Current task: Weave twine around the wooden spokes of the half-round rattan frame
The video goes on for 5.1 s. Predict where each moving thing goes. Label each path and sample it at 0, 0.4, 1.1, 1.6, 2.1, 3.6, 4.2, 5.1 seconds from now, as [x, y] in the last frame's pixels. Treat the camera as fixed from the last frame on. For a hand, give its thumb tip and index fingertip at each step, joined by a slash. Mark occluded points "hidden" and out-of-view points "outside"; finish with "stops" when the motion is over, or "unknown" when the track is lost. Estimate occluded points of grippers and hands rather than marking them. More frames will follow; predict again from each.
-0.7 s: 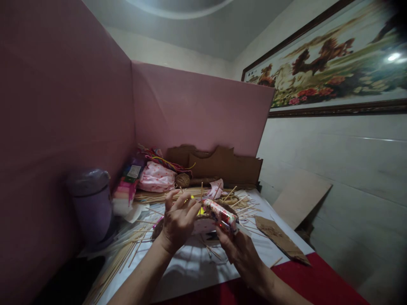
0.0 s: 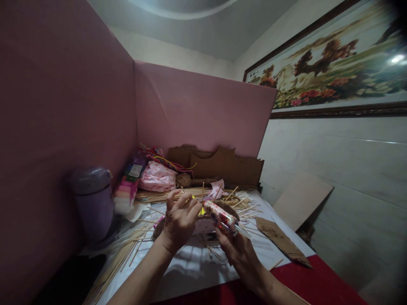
floral-patterned hot glue gun: [223, 216] [222, 216] [223, 216] [225, 217] hidden [280, 234] [299, 244] [299, 244]

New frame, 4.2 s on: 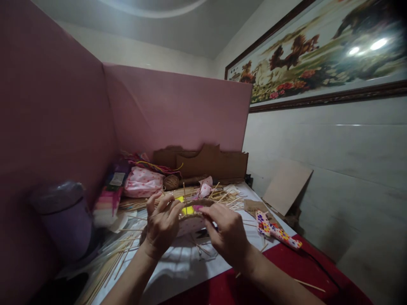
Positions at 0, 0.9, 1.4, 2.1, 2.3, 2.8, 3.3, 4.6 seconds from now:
right hand: [205, 215]/[198, 213] [188, 206]/[186, 203] [188, 204]/[186, 205] [187, 206]/[185, 203] [187, 204]/[184, 205] [189, 202]/[183, 198] [189, 201]/[186, 206] [193, 210]/[191, 207]

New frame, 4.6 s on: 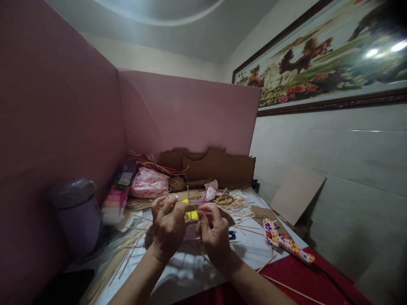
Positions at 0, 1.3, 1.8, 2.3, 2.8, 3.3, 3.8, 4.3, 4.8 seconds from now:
half-round woven frame with wooden spokes and dotted fabric center: [191, 223] [190, 204] [201, 206] [205, 209] [204, 217] [202, 214] [202, 213] [205, 208] [188, 214]
left hand: [183, 207]/[189, 207] [163, 188]/[163, 186] [173, 185]/[171, 183] [157, 192]/[152, 189] [173, 189]/[173, 194] [189, 187]/[187, 193] [186, 187]/[186, 194] [194, 181]/[193, 181] [185, 188]/[189, 190]
right hand: [199, 214]/[196, 210] [226, 206]/[230, 203] [212, 211]/[207, 208] [213, 204]/[213, 205] [213, 208]/[212, 210] [212, 207]/[213, 209] [212, 207]/[213, 210] [216, 200]/[216, 202] [195, 220]/[195, 240]

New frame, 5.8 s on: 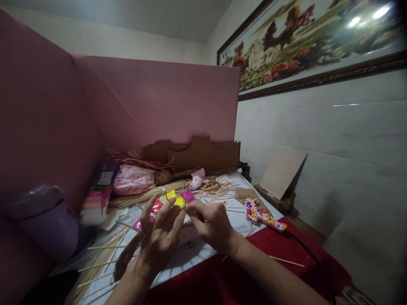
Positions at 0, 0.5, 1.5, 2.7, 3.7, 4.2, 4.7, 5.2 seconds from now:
half-round woven frame with wooden spokes and dotted fabric center: [180, 229] [180, 230] [177, 229] [169, 235] stops
floral-patterned hot glue gun: [261, 215] [261, 215] [258, 211] [226, 219] [208, 222] [208, 222] [209, 224] [209, 226]
left hand: [177, 218]/[189, 211] [180, 218]/[189, 212] [180, 224]/[187, 213] [179, 226]/[186, 219] stops
right hand: [191, 214]/[187, 215] [203, 212]/[198, 210] [262, 220]/[258, 211] [219, 234]/[221, 237] [201, 233]/[190, 222] [203, 233]/[194, 230] unknown

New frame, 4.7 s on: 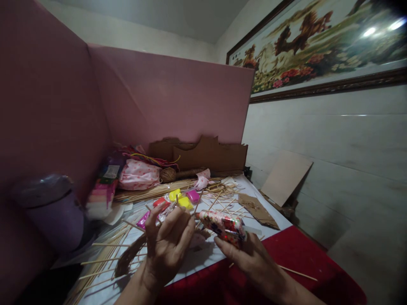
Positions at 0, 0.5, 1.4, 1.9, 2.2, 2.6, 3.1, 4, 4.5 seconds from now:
floral-patterned hot glue gun: [225, 227] [225, 229] [221, 232] [224, 230] [248, 219] [264, 212] [276, 219] stops
left hand: [188, 228]/[197, 221] [190, 227]/[197, 221] [189, 227]/[198, 220] [189, 227]/[198, 220] [190, 226]/[197, 221] [189, 224]/[196, 217] [179, 220]/[193, 216] [182, 221]/[195, 217] [181, 217]/[195, 218]

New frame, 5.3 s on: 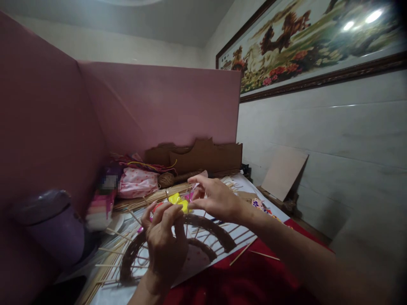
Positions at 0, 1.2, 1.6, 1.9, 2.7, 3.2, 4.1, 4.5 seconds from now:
half-round woven frame with wooden spokes and dotted fabric center: [182, 241] [183, 246] stops
left hand: [181, 213]/[185, 210] [182, 214]/[186, 217] [184, 213]/[185, 213] [184, 212]/[185, 214] [186, 212]/[184, 214] [183, 213]/[184, 211] [184, 216]/[187, 200] [178, 219]/[186, 201]
right hand: [189, 207]/[185, 187] [185, 206]/[188, 207] [184, 204]/[187, 205] [193, 216]/[188, 206] [183, 204]/[189, 204] [182, 200]/[189, 206] [179, 197]/[187, 204] [179, 198]/[187, 204]

